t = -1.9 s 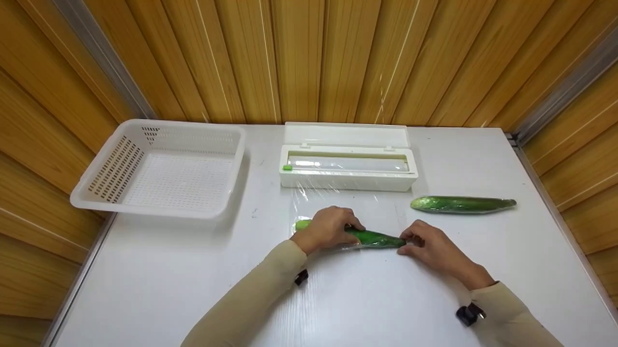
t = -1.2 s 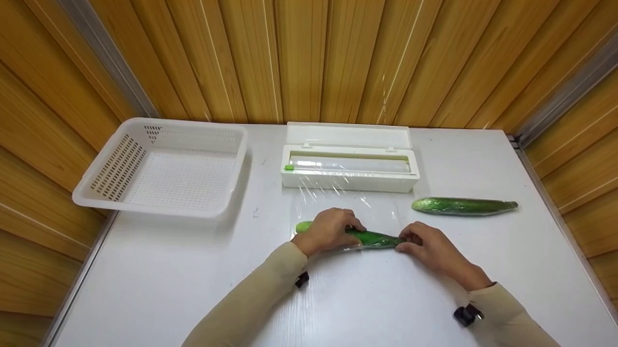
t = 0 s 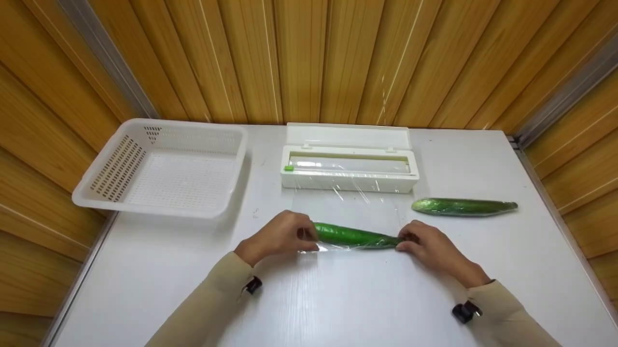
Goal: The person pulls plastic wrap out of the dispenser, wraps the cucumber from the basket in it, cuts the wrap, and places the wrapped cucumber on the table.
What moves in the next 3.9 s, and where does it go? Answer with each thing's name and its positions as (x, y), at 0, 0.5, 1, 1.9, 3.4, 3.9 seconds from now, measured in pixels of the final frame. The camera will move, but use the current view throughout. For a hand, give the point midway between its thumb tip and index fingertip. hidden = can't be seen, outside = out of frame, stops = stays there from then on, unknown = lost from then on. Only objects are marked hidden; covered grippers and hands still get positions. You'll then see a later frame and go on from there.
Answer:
left hand: (321, 248) (303, 261) (297, 253) (305, 229) stops

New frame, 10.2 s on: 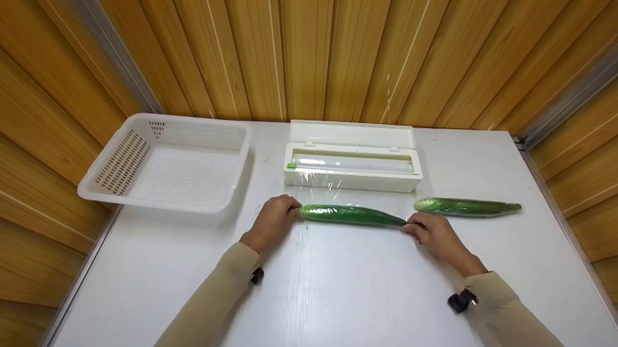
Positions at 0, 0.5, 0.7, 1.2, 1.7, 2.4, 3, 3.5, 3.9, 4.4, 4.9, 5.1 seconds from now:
left hand: (306, 214) (305, 216) (304, 217) (304, 219) (304, 215) (290, 175) (298, 169) stops

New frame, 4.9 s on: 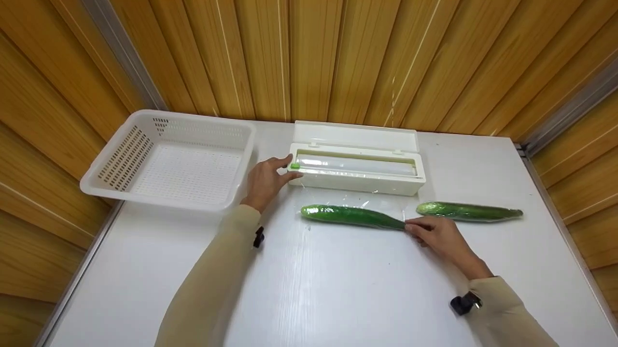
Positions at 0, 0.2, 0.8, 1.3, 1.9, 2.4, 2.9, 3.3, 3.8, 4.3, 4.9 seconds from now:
right hand: (412, 230) (413, 226) (406, 205) (386, 187) (359, 171) (337, 167) (315, 167) (305, 169) stops

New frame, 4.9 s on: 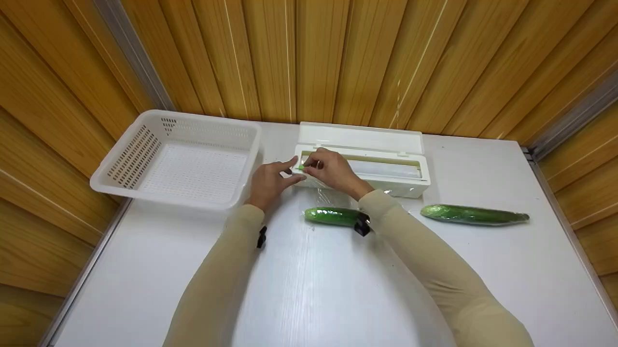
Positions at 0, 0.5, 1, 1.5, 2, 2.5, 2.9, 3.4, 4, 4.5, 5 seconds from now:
small green cutter slider: (300, 167) (302, 167) (306, 169) (310, 169) (315, 169) (319, 170) (325, 169) (334, 171) (344, 172) (350, 173) (353, 173)
right hand: (310, 172) (311, 172) (315, 173) (319, 173) (322, 175) (327, 175) (332, 176) (341, 176) (351, 177) (358, 178) (361, 178)

